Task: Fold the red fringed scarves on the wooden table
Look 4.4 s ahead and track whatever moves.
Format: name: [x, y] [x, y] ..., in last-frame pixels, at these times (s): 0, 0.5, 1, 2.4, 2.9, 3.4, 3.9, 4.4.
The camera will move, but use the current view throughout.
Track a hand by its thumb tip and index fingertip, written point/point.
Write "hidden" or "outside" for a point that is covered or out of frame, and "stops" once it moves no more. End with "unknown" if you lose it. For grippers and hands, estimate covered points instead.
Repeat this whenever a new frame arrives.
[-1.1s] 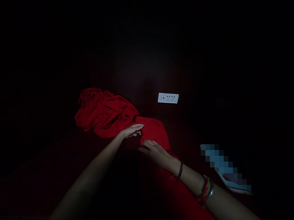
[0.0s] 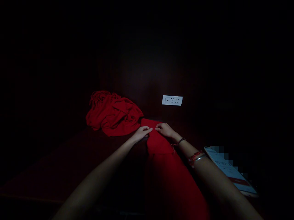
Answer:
folded red fringed scarf: [164, 162] [157, 162] [157, 173] [161, 172] [162, 175] [166, 166] [164, 160] [166, 161]
left hand: [152, 129]/[151, 131] [145, 132]/[146, 129] [143, 136]/[143, 134] [143, 132]/[146, 131] [154, 151]/[159, 142] [153, 147]/[156, 136] [149, 143]/[149, 139] [154, 146]/[156, 145]
right hand: [156, 128]/[155, 129] [153, 131]/[153, 128] [146, 162]/[146, 164] [152, 162]/[147, 154] [168, 177]/[160, 162] [171, 149]/[166, 140] [172, 145]/[167, 136] [169, 143]/[168, 134]

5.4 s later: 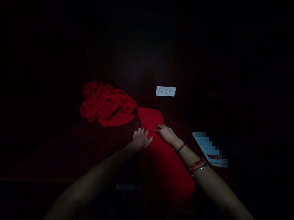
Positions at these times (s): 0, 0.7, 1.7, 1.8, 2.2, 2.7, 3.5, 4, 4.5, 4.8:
folded red fringed scarf: [157, 149] [157, 147] [152, 141] [153, 142] [154, 142] [156, 146] [157, 150] [156, 148] [158, 149] [158, 149]
left hand: [153, 138]/[148, 132] [147, 136]/[140, 131] [140, 130]/[141, 131] [140, 131]/[141, 132] [140, 128]/[139, 125] [143, 127]/[141, 120] [144, 134]/[137, 136] [143, 140]/[139, 140] [138, 126]/[137, 124] [141, 132]/[142, 123]
right hand: [156, 132]/[155, 132] [157, 132]/[159, 126] [144, 113]/[142, 114] [143, 113]/[141, 114] [143, 121]/[144, 114] [145, 133]/[145, 124] [146, 119]/[147, 119] [143, 118]/[144, 119] [144, 135]/[147, 124] [148, 135]/[152, 124]

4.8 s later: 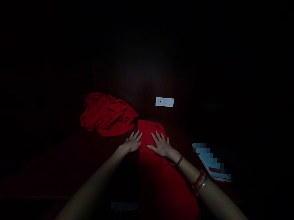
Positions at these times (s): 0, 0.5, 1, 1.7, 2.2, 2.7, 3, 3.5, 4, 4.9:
left hand: [140, 142]/[142, 133] [149, 154]/[145, 139] [141, 135]/[140, 131] [142, 136]/[141, 129] [141, 137]/[139, 129] [139, 132]/[139, 127] [146, 143]/[146, 132] [149, 144]/[150, 133] [147, 155]/[148, 136] [141, 134]/[140, 132]
right hand: [147, 145]/[151, 134] [154, 145]/[159, 135] [148, 150]/[145, 143] [141, 153]/[141, 154] [137, 153]/[138, 155] [145, 143]/[144, 144] [150, 145]/[152, 134] [153, 148]/[156, 135] [158, 148]/[162, 136] [154, 134]/[156, 130]

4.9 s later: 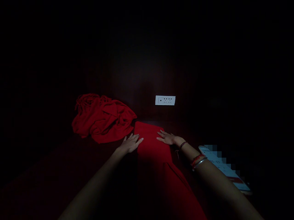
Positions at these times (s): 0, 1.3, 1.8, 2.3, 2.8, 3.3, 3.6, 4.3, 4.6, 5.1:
folded red fringed scarf: [156, 166] [155, 158] [161, 168] [161, 176] [162, 183] [159, 178] [158, 180] [156, 182] [156, 182] [156, 185]
left hand: [142, 138]/[140, 135] [149, 142]/[138, 134] [143, 137]/[138, 133] [148, 162]/[147, 144] [147, 179]/[147, 159] [138, 162]/[138, 149] [138, 165]/[138, 151] [138, 163]/[144, 151] [139, 165]/[143, 155] [137, 171]/[142, 159]
right hand: [156, 138]/[157, 132] [138, 129]/[138, 125] [149, 136]/[150, 128] [159, 153]/[163, 140] [173, 166]/[169, 154] [174, 159]/[171, 151] [174, 164]/[170, 153] [174, 169]/[170, 157] [173, 174]/[170, 175] [168, 169]/[163, 160]

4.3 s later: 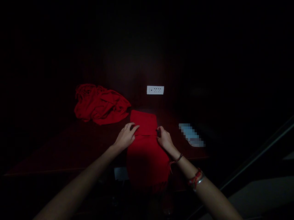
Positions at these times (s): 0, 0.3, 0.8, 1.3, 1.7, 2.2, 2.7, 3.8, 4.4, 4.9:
folded red fringed scarf: [147, 145] [147, 146] [146, 146] [147, 145] [146, 146] [144, 144] [146, 145] [145, 147] [145, 144] [145, 139]
left hand: [133, 135]/[138, 127] [134, 136]/[137, 131] [133, 139]/[136, 132] [131, 135]/[132, 136] [129, 138]/[130, 139] [129, 138]/[130, 139] [129, 138]/[129, 137] [135, 127]/[132, 120] [139, 130]/[137, 121] [139, 117]/[140, 117]
right hand: [159, 137]/[156, 131] [158, 140]/[156, 141] [154, 135]/[151, 131] [145, 135]/[144, 136] [136, 122]/[134, 120] [133, 118]/[132, 118] [133, 121]/[134, 116] [148, 126]/[152, 118] [145, 124]/[150, 119] [139, 126]/[140, 120]

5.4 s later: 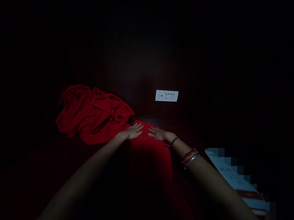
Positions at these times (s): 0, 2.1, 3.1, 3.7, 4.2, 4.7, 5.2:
folded red fringed scarf: [150, 167] [153, 163] [153, 175] [153, 175] [151, 181] [169, 171] [168, 170]
left hand: [143, 132]/[143, 126] [134, 139]/[135, 132] [130, 136]/[131, 131] [122, 150]/[124, 144] [146, 175]/[149, 152] [164, 166]/[157, 144] [161, 165]/[156, 143]

